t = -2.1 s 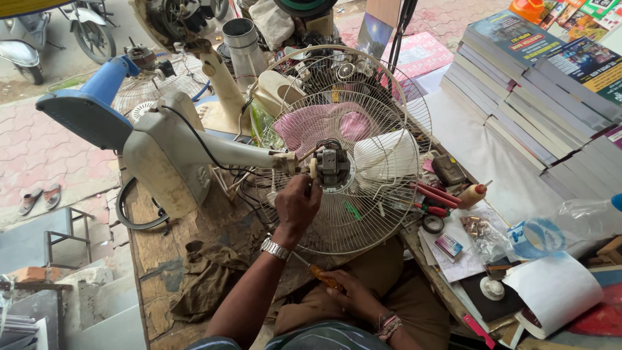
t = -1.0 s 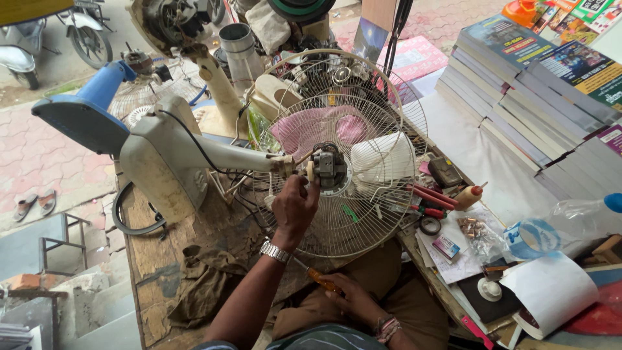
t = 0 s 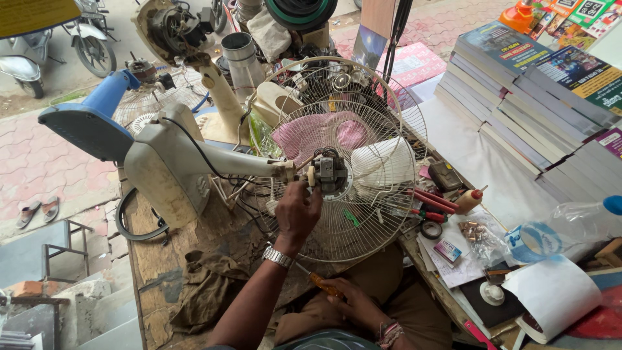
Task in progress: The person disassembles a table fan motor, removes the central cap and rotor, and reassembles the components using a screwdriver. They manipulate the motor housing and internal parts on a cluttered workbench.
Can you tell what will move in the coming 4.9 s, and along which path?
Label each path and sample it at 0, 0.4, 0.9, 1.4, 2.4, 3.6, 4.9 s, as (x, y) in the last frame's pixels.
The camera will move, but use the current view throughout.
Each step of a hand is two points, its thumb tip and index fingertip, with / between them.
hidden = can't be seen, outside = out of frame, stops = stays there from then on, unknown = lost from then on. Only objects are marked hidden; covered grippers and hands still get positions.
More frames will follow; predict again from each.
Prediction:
orange-handled screwdriver: (314, 278) (314, 280) (314, 278) (314, 280) (369, 206) (339, 175) hidden
left hand: (318, 188)/(309, 193) (318, 187)/(311, 194) (316, 199)/(308, 193) (292, 205)/(290, 200) (357, 215)/(362, 203) (342, 194)/(344, 188) (338, 195)/(346, 183)
right hand: (329, 299)/(321, 282) (330, 299)/(323, 283) (328, 299)/(320, 283) (329, 302)/(322, 285) (371, 216)/(369, 191) (345, 185)/(325, 151) (336, 198)/(332, 186)

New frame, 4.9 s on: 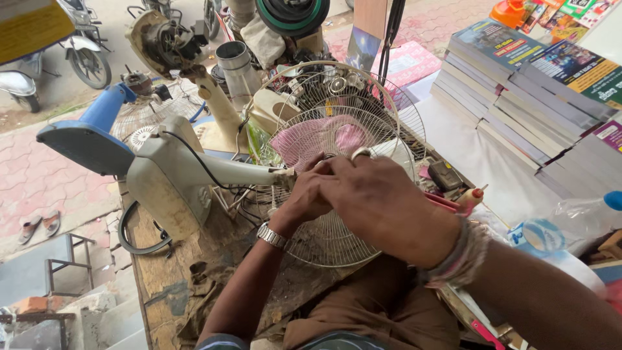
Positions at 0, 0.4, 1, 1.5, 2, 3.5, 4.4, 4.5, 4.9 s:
orange-handled screwdriver: hidden hidden hidden (354, 188) (390, 269) (429, 176) (396, 265) (402, 255) (397, 258)
left hand: (341, 197)/(347, 185) (344, 197)/(349, 181) (347, 183)/(355, 159) (344, 188)/(341, 187) (342, 191)/(336, 190) (352, 199)/(341, 164) (340, 186)/(332, 170) (339, 190)/(334, 167) (340, 186)/(338, 168)
right hand: (341, 201)/(337, 190) (340, 198)/(328, 181) (345, 185)/(333, 169) (363, 207)/(341, 200) (415, 280)/(414, 274) (446, 179)/(468, 155) (415, 273)/(433, 255) (423, 269)/(443, 251) (418, 271)/(436, 252)

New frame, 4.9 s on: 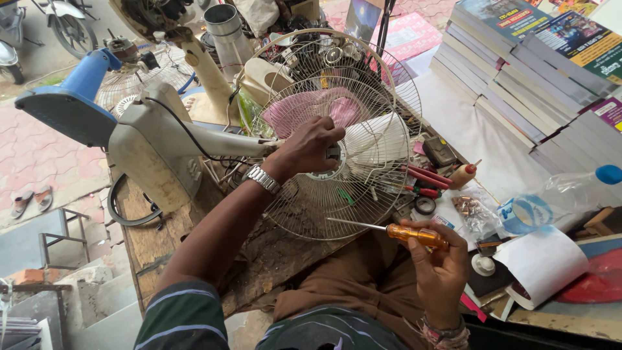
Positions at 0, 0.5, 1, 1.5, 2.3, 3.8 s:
orange-handled screwdriver: (392, 230) (410, 219) (402, 231) (393, 237) (331, 108) (304, 108)
left hand: (335, 160)/(334, 142) (339, 134)/(331, 136) (335, 135)/(336, 139) (342, 132)/(341, 134) (308, 147)/(312, 137) (307, 153)/(319, 133)
right hand: (412, 243)/(431, 224) (433, 234)/(461, 215) (420, 244)/(442, 222) (409, 249)/(427, 227) (352, 115)/(356, 81) (304, 116)/(295, 87)

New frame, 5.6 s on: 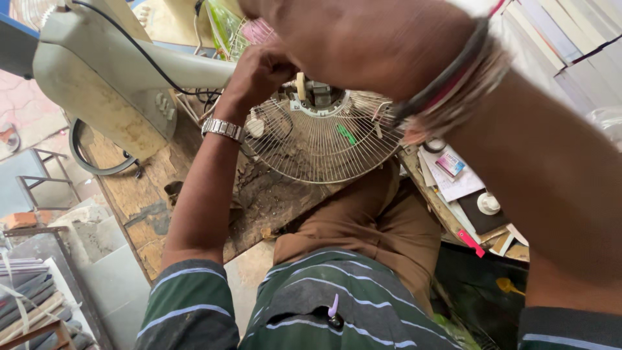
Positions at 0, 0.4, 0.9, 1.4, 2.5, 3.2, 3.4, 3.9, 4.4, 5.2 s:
grey table fan with exposed motor and wire guard: (317, 87) (318, 87) (323, 87) (322, 85) (321, 78) (320, 77) (321, 77) (319, 79) (321, 76) (319, 74)
left hand: (297, 72)/(298, 69) (299, 70)/(299, 65) (301, 73)/(301, 67) (301, 70)/(298, 58) (300, 65)/(305, 49) (303, 66)/(303, 54) (301, 65)/(303, 52) (302, 66)/(301, 60) (299, 64)/(305, 53) (299, 61)/(303, 47)
right hand: (297, 27)/(285, 5) (263, 24)/outside (261, 30)/outside (269, 20)/outside (268, 20)/outside (264, 36)/outside (265, 36)/(268, 21) (270, 50)/(257, 12) (264, 18)/outside (272, 18)/(294, 14)

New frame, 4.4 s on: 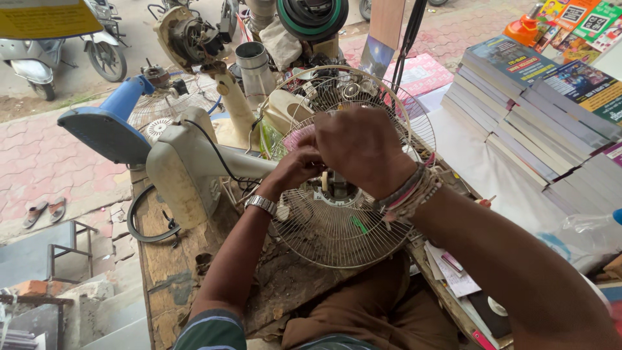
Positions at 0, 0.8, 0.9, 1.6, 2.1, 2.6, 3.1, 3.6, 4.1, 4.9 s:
orange-handled screwdriver: hidden hidden hidden hidden (408, 213) (338, 303) (338, 306) (337, 307) (330, 307) (329, 307)
left hand: (324, 171)/(329, 164) (324, 168)/(328, 160) (324, 169)/(329, 164) (325, 171)/(327, 163) (323, 170)/(327, 165) (325, 169)/(332, 162) (322, 173)/(334, 163) (320, 153)/(324, 147) (246, 229)/(243, 222) (229, 264)/(223, 266)
right hand: (311, 141)/(322, 129) (315, 142)/(329, 140) (316, 145)/(320, 138) (317, 150)/(323, 143) (434, 233)/(441, 211) (360, 306)/(355, 296) (360, 308)/(354, 298) (357, 309)/(352, 299) (352, 311)/(348, 300) (350, 310)/(346, 298)

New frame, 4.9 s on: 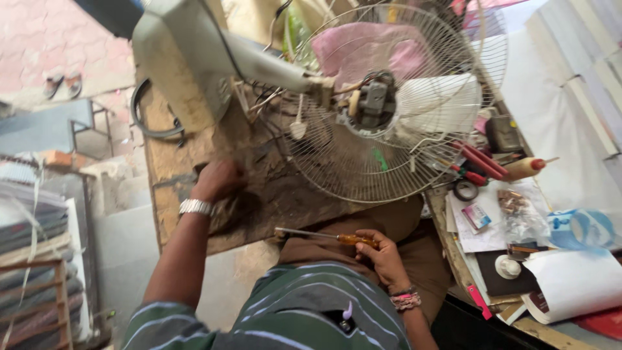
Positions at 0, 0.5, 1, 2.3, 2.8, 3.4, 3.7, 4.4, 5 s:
orange-handled screwdriver: (338, 238) (340, 219) (341, 219) (398, 209) (391, 204) (380, 201) (383, 208) (377, 238) (375, 219)
left hand: (243, 179)/(238, 179) (366, 144)/(365, 72) (382, 127)/(403, 73) (362, 134)/(368, 72) (363, 134)/(366, 77) (362, 134)/(367, 78) (361, 138)/(367, 82) (366, 218)/(371, 188) (344, 164)/(334, 137)
right hand: (359, 246)/(357, 233) (362, 230)/(356, 221) (363, 231)/(357, 222) (392, 224)/(398, 212) (383, 217)/(396, 203) (376, 216)/(369, 206) (397, 217)/(370, 217) (379, 257)/(383, 236) (382, 241)/(387, 223)

